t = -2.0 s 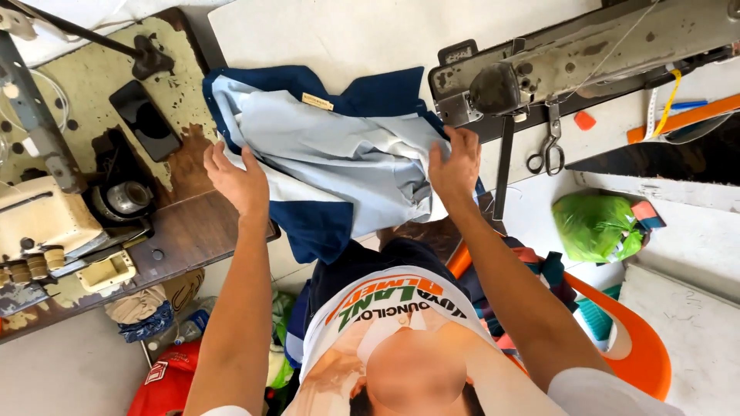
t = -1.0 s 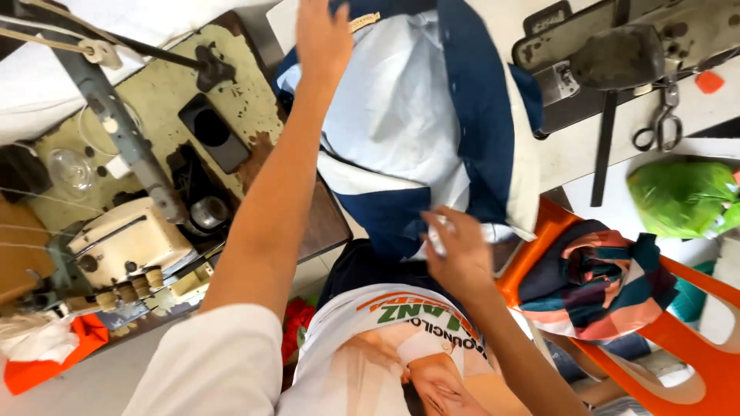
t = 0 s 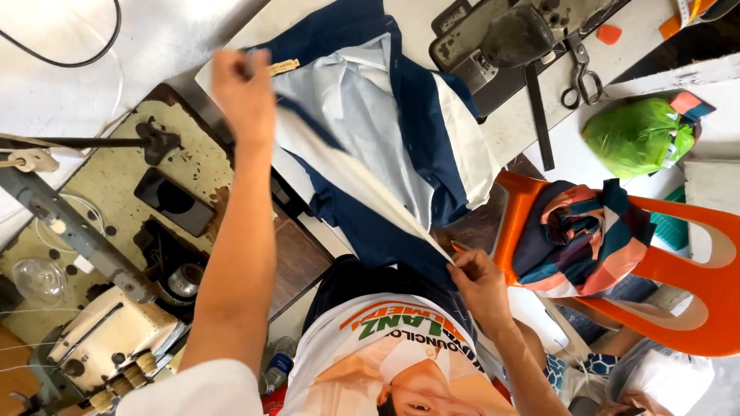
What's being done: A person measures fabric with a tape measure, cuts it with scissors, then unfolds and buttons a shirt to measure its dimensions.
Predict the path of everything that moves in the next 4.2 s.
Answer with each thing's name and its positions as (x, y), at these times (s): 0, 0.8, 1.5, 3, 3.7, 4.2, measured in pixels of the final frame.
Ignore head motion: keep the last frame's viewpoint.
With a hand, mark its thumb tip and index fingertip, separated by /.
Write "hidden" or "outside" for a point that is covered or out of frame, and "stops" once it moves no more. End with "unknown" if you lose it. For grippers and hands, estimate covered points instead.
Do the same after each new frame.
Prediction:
navy and white button-up shirt: (376, 144) (388, 129) (384, 132) (377, 120) stops
left hand: (262, 55)/(250, 72) (391, 1)/(379, 10) (352, 41)/(355, 49) (351, 49)/(358, 64) (361, 81)/(357, 85) (357, 90)/(359, 86)
right hand: (451, 267)/(459, 267) (460, 171)/(462, 151) (374, 93)/(380, 65) (406, 131)/(403, 114) (380, 78)/(379, 81) (383, 87)/(382, 91)

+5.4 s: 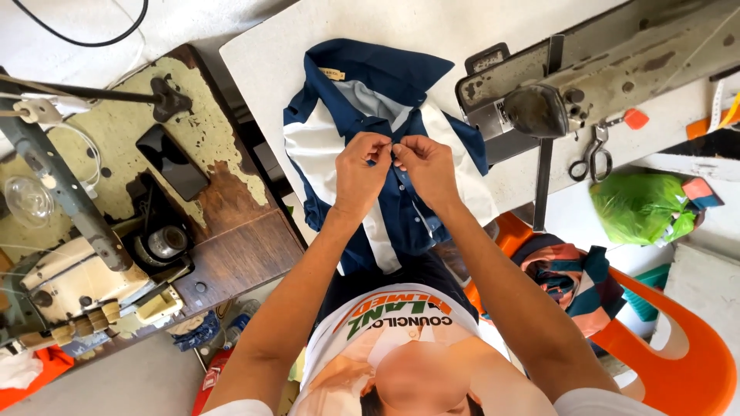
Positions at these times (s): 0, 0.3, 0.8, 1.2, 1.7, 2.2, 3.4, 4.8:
navy and white button-up shirt: (387, 156) (388, 168) (391, 193) (406, 216) (405, 219) (396, 216) (372, 239) (391, 159)
left hand: (387, 145)/(389, 142) (383, 160)/(386, 156) (390, 203)/(392, 202) (405, 243)/(404, 236) (401, 238)/(402, 234) (388, 237)/(387, 237) (256, 192)/(265, 210) (390, 172)/(388, 174)
right hand: (397, 146)/(396, 147) (392, 165)/(387, 160) (393, 212)/(396, 212) (406, 244)/(408, 242) (407, 246)/(410, 240) (394, 241)/(393, 239) (478, 213)/(477, 213) (401, 172)/(402, 172)

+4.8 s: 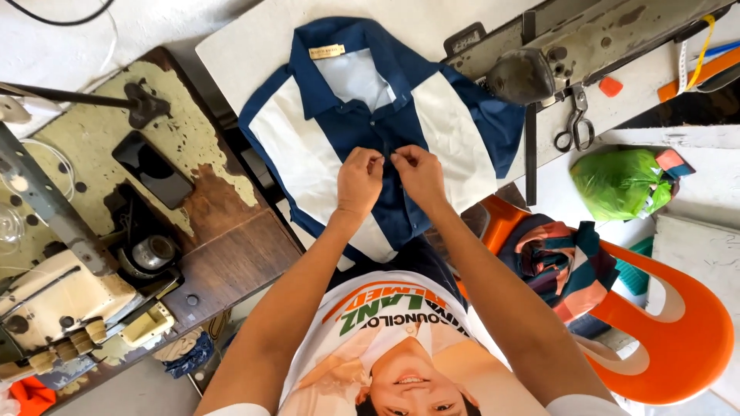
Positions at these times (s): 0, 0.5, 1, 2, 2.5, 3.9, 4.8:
left hand: (382, 158)/(380, 160) (378, 168)/(379, 164) (378, 168)/(379, 166) (374, 170)/(376, 169) (370, 167)/(365, 139) (390, 196)/(390, 194) (388, 197)/(390, 194)
right hand: (394, 157)/(394, 158) (391, 166)/(387, 167) (392, 167)/(383, 167) (384, 174)/(382, 174) (410, 176)/(406, 161) (400, 193)/(400, 189) (399, 199)/(394, 195)

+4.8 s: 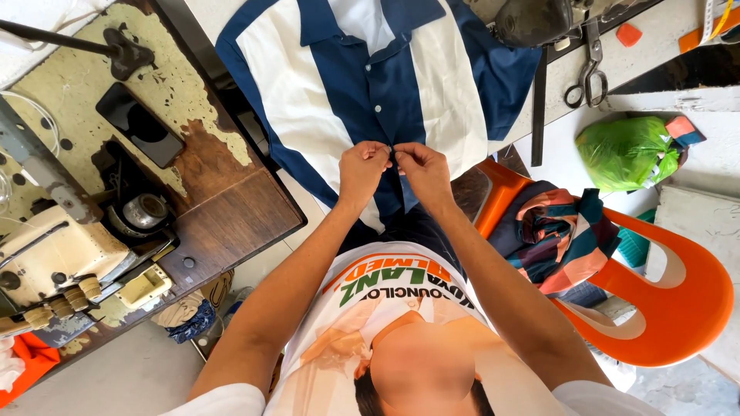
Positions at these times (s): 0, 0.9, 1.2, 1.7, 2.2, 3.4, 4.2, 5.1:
navy and white button-up shirt: (376, 98) (375, 100) (374, 100) (381, 79) (379, 81) (374, 86) stops
left hand: (387, 151)/(390, 149) (382, 147)/(386, 148) (377, 139)/(380, 136) (363, 113)/(375, 107) (405, 136)/(399, 134) (389, 157)/(390, 152) (387, 150)/(390, 151) (380, 148)/(378, 117)
right hand: (399, 154)/(394, 149) (390, 154)/(390, 153) (400, 145)/(398, 140) (381, 143)/(394, 120) (413, 140)/(415, 140) (399, 156)/(394, 152) (393, 157)/(393, 153) (398, 140)/(402, 108)

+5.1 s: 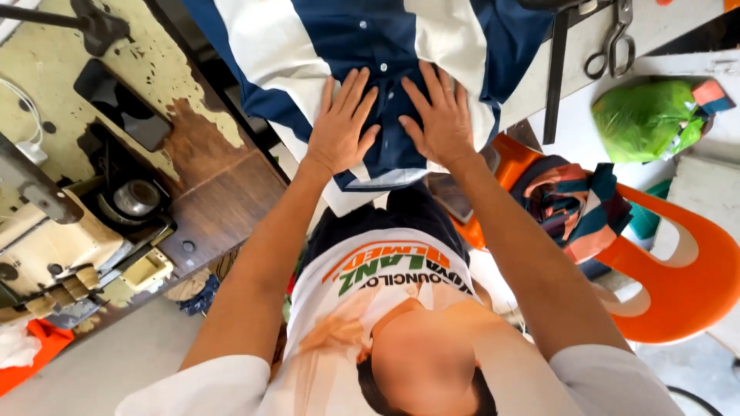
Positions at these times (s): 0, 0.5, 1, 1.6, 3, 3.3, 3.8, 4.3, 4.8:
navy and white button-up shirt: (370, 49) (371, 47) (371, 50) (378, 69) (378, 84) (380, 86) (372, 66) (367, 52) (368, 70)
left hand: (380, 124)/(377, 89) (375, 156)/(370, 148) (403, 181)/(399, 157) (400, 180)/(396, 175) (392, 186)/(394, 182) (390, 185)/(393, 180) (388, 180)/(390, 178) (370, 166)/(371, 162) (353, 138)/(355, 135)
right hand: (400, 116)/(404, 78) (399, 149)/(400, 143) (449, 145)/(447, 141) (412, 176)/(413, 174) (402, 188)/(401, 183) (405, 188)/(399, 183) (398, 187)/(397, 186) (409, 165)/(406, 162) (423, 161)/(420, 137)

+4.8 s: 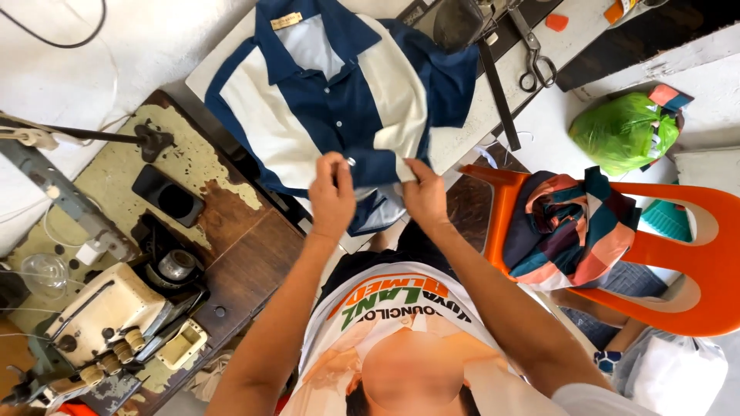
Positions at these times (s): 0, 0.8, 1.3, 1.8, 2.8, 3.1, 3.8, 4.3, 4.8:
navy and white button-up shirt: (345, 116) (375, 332) (472, 254) (600, 240) (683, 251) outside (601, 248) (632, 234) (653, 249)
left hand: (342, 165)/(343, 162) (394, 198)/(383, 168) (384, 220)/(377, 215) (610, 246)/(606, 234) (708, 167)/(697, 164) outside/(667, 122) (583, 34)/(569, 53) (515, 222)/(513, 218) (629, 226)/(644, 223)
right hand: (407, 179)/(400, 160) outside (586, 246)/(570, 238) (631, 238)/(650, 205) outside outside (588, 311)/(554, 287) outside/(713, 185) outside/(684, 252)

